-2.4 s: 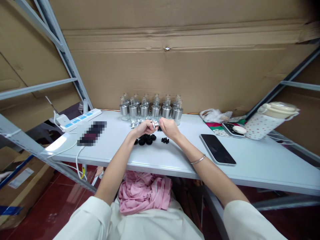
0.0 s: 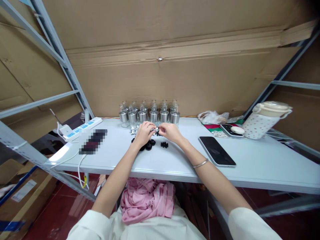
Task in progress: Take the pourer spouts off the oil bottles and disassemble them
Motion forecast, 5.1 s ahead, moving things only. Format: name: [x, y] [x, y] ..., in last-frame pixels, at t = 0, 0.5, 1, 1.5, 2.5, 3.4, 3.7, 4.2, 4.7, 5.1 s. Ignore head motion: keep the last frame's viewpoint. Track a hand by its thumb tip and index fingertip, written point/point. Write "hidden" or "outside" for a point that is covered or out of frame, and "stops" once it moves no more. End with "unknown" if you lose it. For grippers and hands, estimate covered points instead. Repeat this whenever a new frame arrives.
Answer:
silver pourer spout: [155, 130] [156, 130] [159, 129] [154, 131] [156, 131] [146, 124] [147, 125] [148, 126] stops
left hand: [156, 131]/[157, 130] [157, 132]/[157, 131] [159, 127]/[159, 133] [156, 130]/[155, 135] [157, 129]/[158, 135] [146, 125]/[149, 123] [147, 125]/[149, 123] stops
right hand: [157, 131]/[156, 127] [157, 130]/[158, 128] [162, 128]/[160, 129] [157, 130]/[156, 132] [158, 129]/[159, 135] [163, 133]/[162, 136] [167, 138]/[164, 141] [167, 139]/[165, 143] [164, 137]/[164, 143] [164, 136]/[168, 144]

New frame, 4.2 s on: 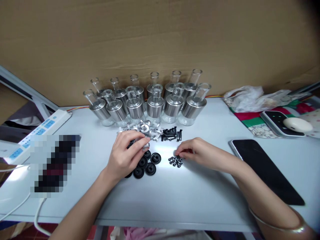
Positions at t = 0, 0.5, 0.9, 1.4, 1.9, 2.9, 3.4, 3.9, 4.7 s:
silver pourer spout: [146, 145] [147, 147] [147, 146] [149, 147] [149, 147] [149, 148] [156, 147] [163, 157] [159, 168]
black round stopper: hidden hidden hidden hidden hidden hidden hidden [169, 157] [166, 171]
left hand: [144, 144]/[151, 141] [145, 146]/[151, 143] [145, 145]/[151, 142] [147, 146]/[153, 143] [147, 146]/[153, 143] [146, 146]/[153, 143] [153, 153]/[154, 154] [160, 162]/[162, 159] [157, 163]/[149, 172]
right hand: [180, 153]/[175, 159] [174, 151]/[173, 158] [174, 150]/[182, 162] [172, 159]/[167, 165] [175, 170]/[170, 168] [184, 170]/[174, 157] [172, 156]/[170, 143] [167, 156]/[167, 162] [164, 175]/[168, 173]

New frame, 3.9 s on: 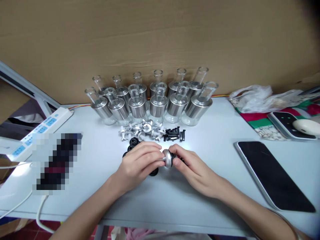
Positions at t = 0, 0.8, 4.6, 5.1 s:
silver pourer spout: [166, 159] [162, 170] hidden hidden
black round stopper: [173, 159] [169, 174] hidden hidden
left hand: [163, 164]/[166, 161] [160, 166]/[151, 173] [109, 82]/[114, 77] [108, 82]/[114, 78]
right hand: [170, 158]/[170, 163] [168, 178]/[171, 175] unknown

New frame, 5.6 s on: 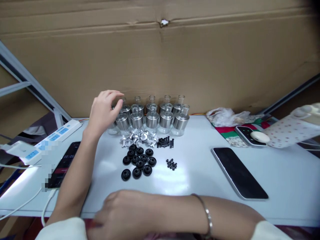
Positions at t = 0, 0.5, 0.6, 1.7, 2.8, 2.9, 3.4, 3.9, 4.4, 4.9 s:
silver pourer spout: hidden hidden hidden [155, 138] [157, 156] [157, 154] [160, 150] [160, 151] [159, 151] [157, 150]
left hand: [122, 102]/[125, 100] [132, 141]/[135, 143] [135, 146]/[138, 147] [148, 139]/[149, 140] [158, 157]/[150, 163] [160, 160]/[153, 162] [155, 156]/[155, 152] [160, 158]/[157, 150] [158, 157]/[159, 151] [154, 154]/[156, 152]

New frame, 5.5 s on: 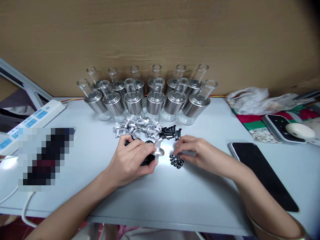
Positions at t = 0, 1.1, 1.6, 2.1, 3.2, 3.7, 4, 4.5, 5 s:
silver pourer spout: [158, 150] [158, 150] [158, 149] [158, 150] [163, 156] [164, 156] [165, 156] [165, 158] [162, 155]
small black spout cap: hidden hidden hidden hidden [175, 140] [171, 145] [172, 145] [172, 149] [167, 146]
left hand: [154, 154]/[155, 150] [154, 154]/[155, 150] [154, 154]/[155, 150] [154, 154]/[155, 150] [157, 161]/[161, 158] [157, 161]/[161, 156] [159, 161]/[162, 157] [159, 167]/[164, 162] [155, 164]/[163, 160]
right hand: [179, 154]/[173, 157] [178, 155]/[176, 160] [176, 143]/[177, 151] [172, 148]/[173, 156] [175, 141]/[175, 141] [172, 147]/[171, 146] [173, 148]/[174, 147] [172, 152]/[176, 152] [171, 152]/[169, 149]

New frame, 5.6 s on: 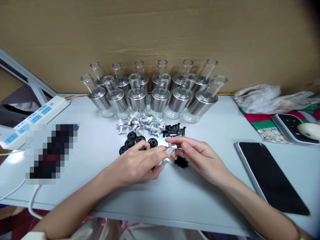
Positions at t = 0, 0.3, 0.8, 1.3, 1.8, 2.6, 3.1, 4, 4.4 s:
silver pourer spout: [170, 154] [172, 154] [173, 157] [176, 145] [177, 142] [179, 139] [180, 139] [183, 133] [186, 134]
left hand: [159, 160]/[171, 158] [161, 162]/[172, 157] [161, 163]/[172, 158] [137, 130]/[139, 129] [137, 132]/[136, 130] [131, 125]/[133, 125] [138, 128]/[138, 130] [151, 142]/[152, 138] [153, 149]/[158, 144]
right hand: [179, 144]/[165, 140] [180, 143]/[164, 146] [182, 145]/[169, 149] [186, 135]/[176, 139] [185, 132]/[177, 137] [188, 129]/[179, 133] [188, 129]/[179, 133] [193, 124]/[186, 130] [196, 123]/[187, 130]

